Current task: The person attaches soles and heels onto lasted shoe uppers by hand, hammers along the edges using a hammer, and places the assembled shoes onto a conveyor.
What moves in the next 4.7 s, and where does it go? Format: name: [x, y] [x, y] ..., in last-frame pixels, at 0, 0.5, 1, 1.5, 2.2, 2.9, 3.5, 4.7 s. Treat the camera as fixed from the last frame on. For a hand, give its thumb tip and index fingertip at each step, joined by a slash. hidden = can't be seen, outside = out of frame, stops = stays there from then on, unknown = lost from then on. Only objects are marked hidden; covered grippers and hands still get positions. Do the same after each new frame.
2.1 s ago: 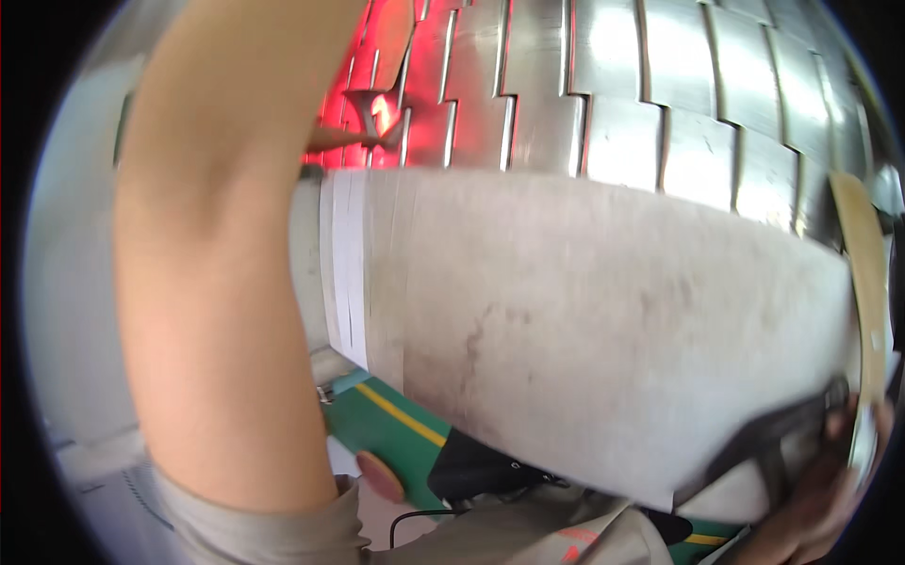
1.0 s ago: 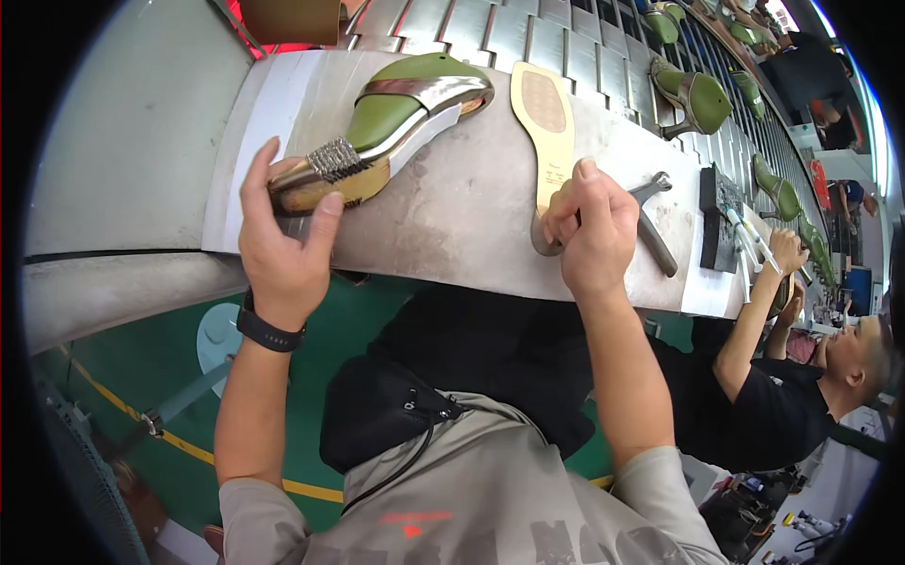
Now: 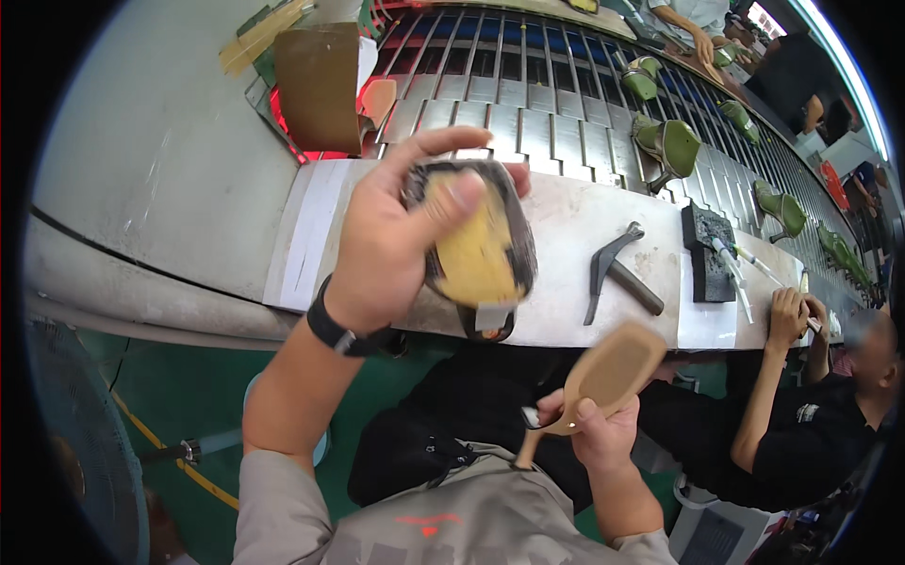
green lasted shoe upper with rhinestone strap: [474, 240] [493, 256] [463, 286] [472, 283] [452, 252] [419, 248] [395, 241] [398, 245]
tan sole with metallic heel: [594, 388] [524, 339] [509, 338] [508, 355] [524, 309] [499, 306] [431, 319] [462, 242]
left hand: [471, 165]/[486, 143] [437, 281]/[522, 221] [498, 364]/[523, 248] [426, 268]/[525, 235] [412, 230]/[388, 205] [358, 225]/[372, 160] [348, 274]/[430, 190] [385, 131]/[449, 123]
right hand: [581, 397]/[563, 382] [525, 356]/[493, 367] [516, 364]/[482, 370] [528, 372]/[494, 350] [549, 304]/[480, 290] [515, 308]/[455, 304] [458, 345]/[425, 349] [481, 213]/[449, 235]

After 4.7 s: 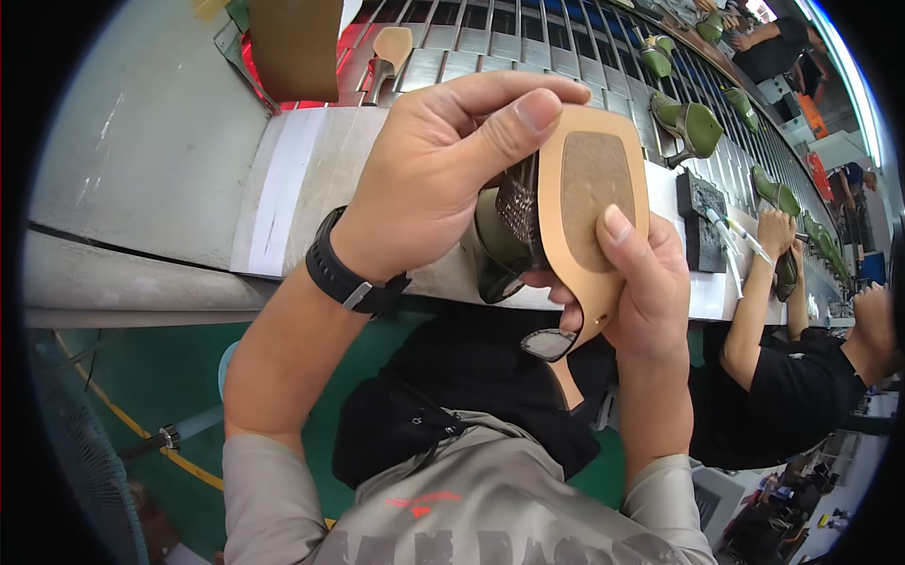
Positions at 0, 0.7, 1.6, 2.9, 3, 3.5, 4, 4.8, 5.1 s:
green lasted shoe upper with rhinestone strap: [512, 219] [517, 248] [426, 260] [410, 234] [414, 232] [498, 251] [448, 256] [433, 248] [442, 234]
tan sole with metallic heel: [591, 226] [545, 315] [407, 338] [360, 282] [365, 281] [533, 229] [477, 281] [456, 280] [476, 233]
left hand: [543, 93]/[574, 94] [506, 261]/[517, 208] [369, 229]/[346, 208] [290, 183]/[306, 186] [310, 172]/[317, 172] [386, 156]/[458, 170] [431, 163]/[484, 197] [393, 158]/[475, 200] [468, 96]/[493, 131]
right hand: [613, 200]/[553, 210] [551, 323]/[511, 329] [412, 373]/[424, 361] [415, 306]/[461, 312] [434, 313]/[472, 301] [649, 243]/[638, 214] [495, 274]/[497, 216] [480, 281]/[474, 237] [467, 165]/[481, 138]

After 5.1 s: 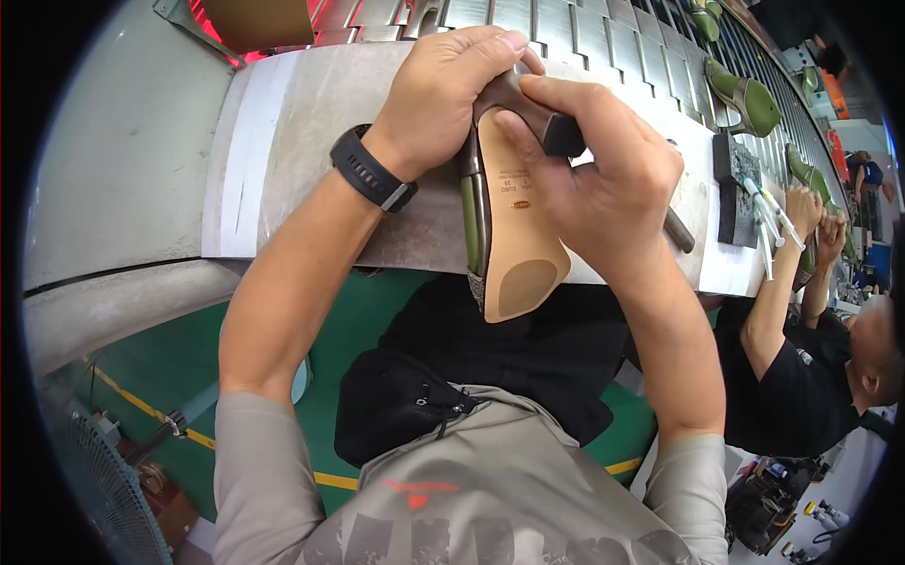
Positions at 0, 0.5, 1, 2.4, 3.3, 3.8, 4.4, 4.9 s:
green lasted shoe upper with rhinestone strap: [474, 205] [488, 200] [495, 207] [487, 177] [510, 157] [501, 164] [537, 155] [547, 159]
tan sole with metallic heel: [519, 205] [535, 188] [539, 195] [511, 214] [500, 223] [509, 222] [548, 203] [575, 197]
cobbler's hammer: [679, 233] [679, 233] [679, 233] [679, 233] [679, 233] [679, 233] [679, 233] [650, 183]
left hand: [511, 25]/[537, 72] [505, 31]/[535, 72] [513, 27]/[535, 65] [495, 217]/[482, 164] [493, 196]/[482, 185] [490, 193]/[498, 156] [527, 197]/[528, 121] [543, 209]/[538, 104]
right hand: [509, 116]/[534, 83] [490, 135]/[545, 170] [496, 152]/[538, 163] [524, 213]/[549, 191] [531, 204]/[554, 176] [534, 204]/[551, 153] [578, 185]/[581, 113] [649, 210]/[663, 173]

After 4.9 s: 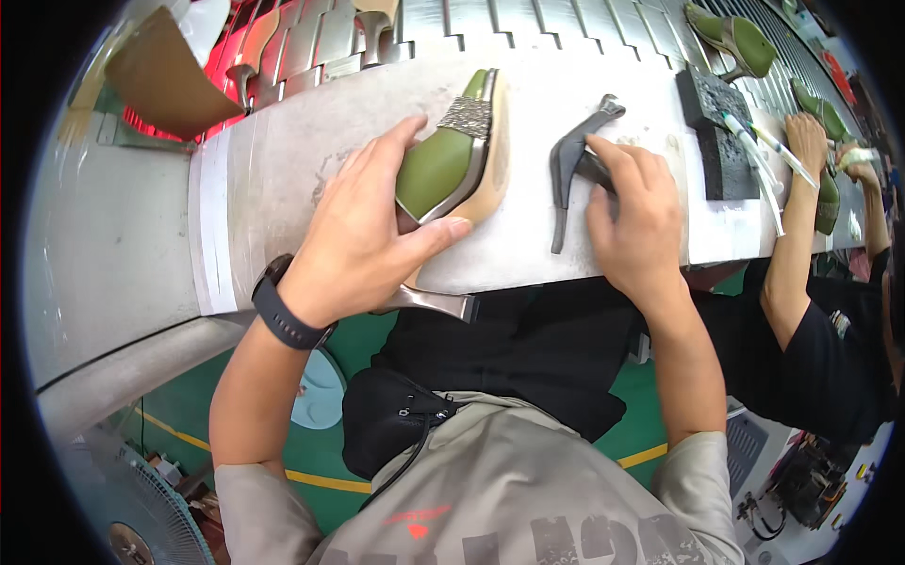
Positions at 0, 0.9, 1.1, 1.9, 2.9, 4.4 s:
green lasted shoe upper with rhinestone strap: [441, 167] [465, 153] [472, 160] [466, 163] [432, 170] [440, 186]
tan sole with metallic heel: [485, 198] [494, 137] [493, 170] [488, 165] [405, 259] [488, 175]
cobbler's hammer: [577, 155] [585, 152] [581, 81] [512, 283] [456, 304] [674, 213]
left hand: [452, 220]/[417, 112] [468, 231]/[459, 88] [469, 237]/[462, 89] [466, 230]/[456, 83] [428, 190]/[429, 135] [512, 229]/[521, 60]
right hand: [602, 185]/[604, 136] [535, 181]/[527, 143] [542, 86]/[535, 84] [470, 278]/[482, 220] [433, 287]/[434, 235] [640, 175]/[626, 138]

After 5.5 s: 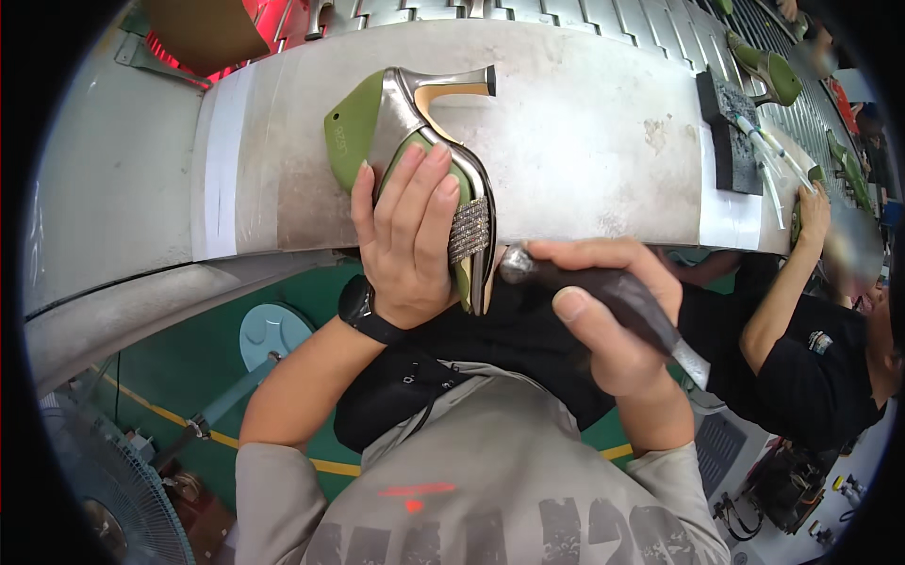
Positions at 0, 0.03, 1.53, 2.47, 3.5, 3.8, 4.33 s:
green lasted shoe upper with rhinestone strap: [410, 162] [411, 162] [407, 166] [420, 165] [422, 176] [420, 166] [433, 166]
tan sole with metallic heel: [445, 127] [445, 128] [462, 153] [462, 140] [472, 174] [470, 168] [494, 179]
cobbler's hammer: [615, 294] [618, 288] [622, 282] [729, 272] [587, 97] [509, 64] [541, 62]
left hand: [495, 234]/[453, 169] [497, 235]/[454, 170] [479, 228]/[470, 200] [509, 246]/[462, 185] [485, 235]/[479, 216] [471, 229]/[476, 194] [458, 213]/[416, 64]
right hand: [557, 294]/[561, 252] [562, 290]/[565, 247] [555, 279]/[544, 220] [697, 285]/[685, 196] [504, 92]/[506, 107] [486, 5]/[472, 16] outside/[489, 16]

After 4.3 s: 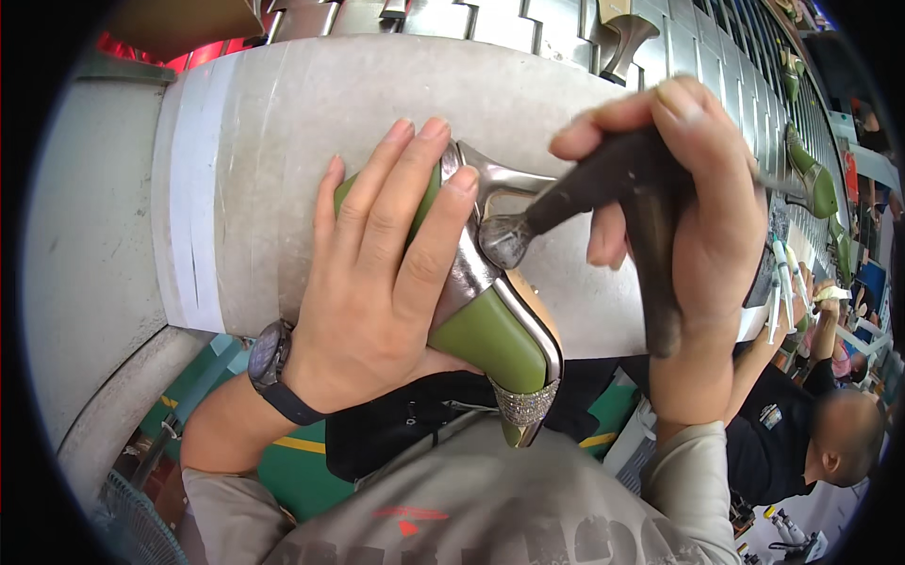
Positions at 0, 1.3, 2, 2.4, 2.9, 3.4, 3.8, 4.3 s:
green lasted shoe upper with rhinestone strap: [467, 304] [492, 294] [517, 288] [617, 182] [754, 63] [755, 86] stops
tan sole with metallic heel: [523, 290] [521, 274] [535, 251] [684, 176] [720, 101] [726, 119] stops
cobbler's hammer: [629, 177] [692, 288] [678, 339] [706, 251] stops
tan sole with metallic heel: [622, 40] [622, 40] [622, 40] [622, 40] [633, 9] [668, 49] [639, 89] [651, 76]
left hand: [476, 323]/[469, 154] [498, 318]/[552, 259] [526, 311]/[571, 248] unknown
right hand: [674, 76]/[606, 114] [785, 305]/[718, 274] [695, 357]/[670, 348] [625, 350]/[727, 311] [750, 64]/[745, 65] [685, 116]/[716, 72] [639, 149]/[657, 149] [660, 117]/[678, 110]

